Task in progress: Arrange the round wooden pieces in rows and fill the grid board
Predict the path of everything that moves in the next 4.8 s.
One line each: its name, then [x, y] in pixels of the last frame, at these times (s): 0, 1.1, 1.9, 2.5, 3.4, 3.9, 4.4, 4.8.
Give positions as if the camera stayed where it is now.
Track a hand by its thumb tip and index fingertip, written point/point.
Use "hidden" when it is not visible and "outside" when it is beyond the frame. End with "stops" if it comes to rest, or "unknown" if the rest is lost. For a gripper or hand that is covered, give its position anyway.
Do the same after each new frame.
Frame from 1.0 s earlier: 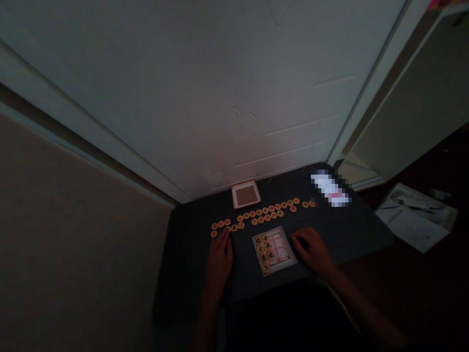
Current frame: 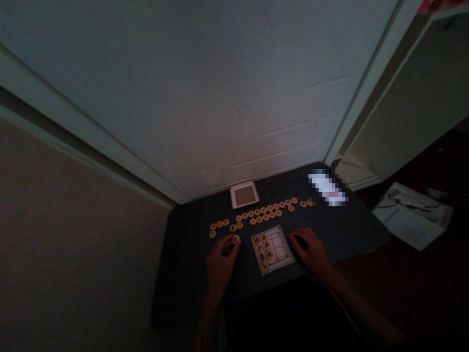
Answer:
round wooden chess piece: [236, 239] [270, 255] [267, 257] [281, 250] [274, 254] stops
left hand: [239, 242]/[234, 236] [267, 254]/[267, 253] [267, 261]/[267, 255] [258, 262]/[259, 255] stops
right hand: [293, 240]/[290, 238] [274, 263]/[270, 252] [272, 266]/[267, 256] [285, 254]/[280, 245] [278, 262]/[273, 258] [278, 262]/[274, 259] [281, 259]/[272, 254] [281, 263]/[271, 258]

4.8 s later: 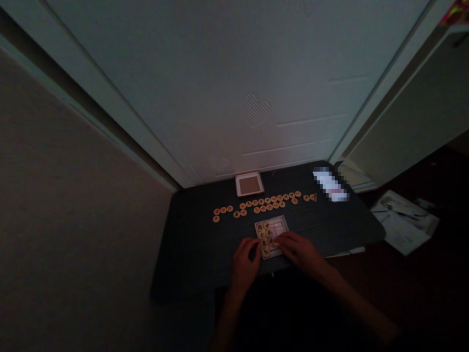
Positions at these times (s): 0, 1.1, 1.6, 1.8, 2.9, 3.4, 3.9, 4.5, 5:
round wooden chess piece: [276, 242] [273, 250] [273, 252] [273, 252] [274, 251] hidden hidden hidden hidden
right hand: [282, 249]/[273, 244] [277, 257]/[273, 257] [280, 255]/[277, 255] [281, 256]/[278, 256] [279, 257]/[274, 257] [278, 250]/[273, 246] [275, 246]/[269, 237] [271, 241]/[266, 230] [270, 243]/[264, 231]

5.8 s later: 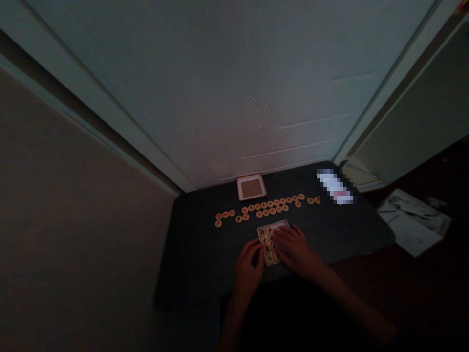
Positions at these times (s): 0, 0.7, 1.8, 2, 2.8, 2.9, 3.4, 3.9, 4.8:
left hand: [263, 253]/[265, 247] [262, 252]/[265, 246] [263, 252]/[265, 247] [263, 252]/[265, 246] [263, 252]/[265, 246] [263, 252]/[265, 247] [263, 252]/[265, 246] [263, 252]/[265, 247] [244, 227]/[243, 219]
right hand: [279, 251]/[271, 239] [277, 249]/[269, 238] [281, 251]/[275, 247] [282, 251]/[275, 247] [283, 255]/[280, 256] [283, 257]/[281, 258] [288, 248]/[283, 246] [308, 228]/[304, 223] [309, 228]/[306, 223]

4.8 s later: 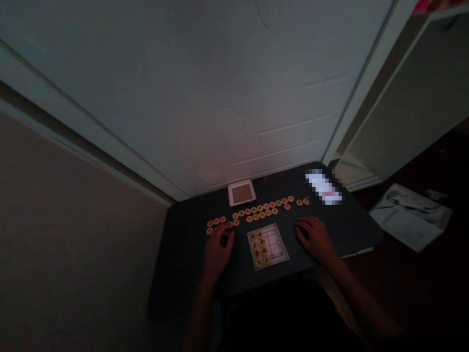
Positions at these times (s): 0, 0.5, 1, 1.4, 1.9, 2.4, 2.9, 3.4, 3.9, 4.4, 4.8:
round wooden chess piece: [229, 225] [229, 225] [230, 225] [229, 228] [233, 228] [254, 229] [266, 232] stops
left hand: [233, 234]/[232, 226] [222, 225]/[219, 217] [232, 229]/[232, 224] [229, 233]/[227, 226] [236, 232]/[232, 225] [255, 232]/[254, 230] [266, 237]/[266, 233] [269, 238]/[269, 236] [269, 238]/[269, 231] stops

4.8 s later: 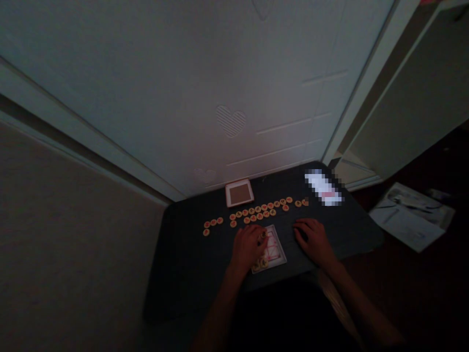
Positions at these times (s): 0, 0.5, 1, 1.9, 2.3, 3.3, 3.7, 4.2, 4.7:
left hand: [265, 239]/[267, 233] [261, 239]/[260, 230] [246, 247]/[245, 237] [244, 248]/[247, 238] [244, 248]/[246, 238] [244, 248]/[247, 238] [244, 247]/[246, 238] [241, 242]/[243, 234] [238, 225]/[242, 216]
right hand: [297, 232]/[293, 227] [297, 232]/[294, 227] [289, 239]/[284, 233] [270, 249]/[261, 239] [270, 248]/[262, 240] [271, 251]/[263, 241] [288, 242]/[284, 232] [292, 240]/[287, 231] [292, 240]/[287, 231]

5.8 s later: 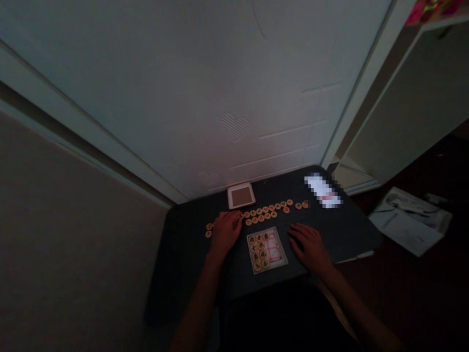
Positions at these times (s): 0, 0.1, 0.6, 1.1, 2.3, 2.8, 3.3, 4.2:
round wooden chess piece: [284, 203] [284, 203] [284, 203] [284, 203] [280, 194] [274, 237] [269, 243] [269, 245]
left hand: [240, 221]/[243, 215] [240, 223]/[242, 217] [230, 250]/[232, 245] stops
right hand: [293, 241]/[288, 233] [293, 241]/[288, 233] [295, 233]/[290, 226] [287, 216]/[283, 208] [279, 195]/[279, 193] [276, 243]/[271, 237] [272, 251]/[269, 247] [274, 253]/[270, 250]

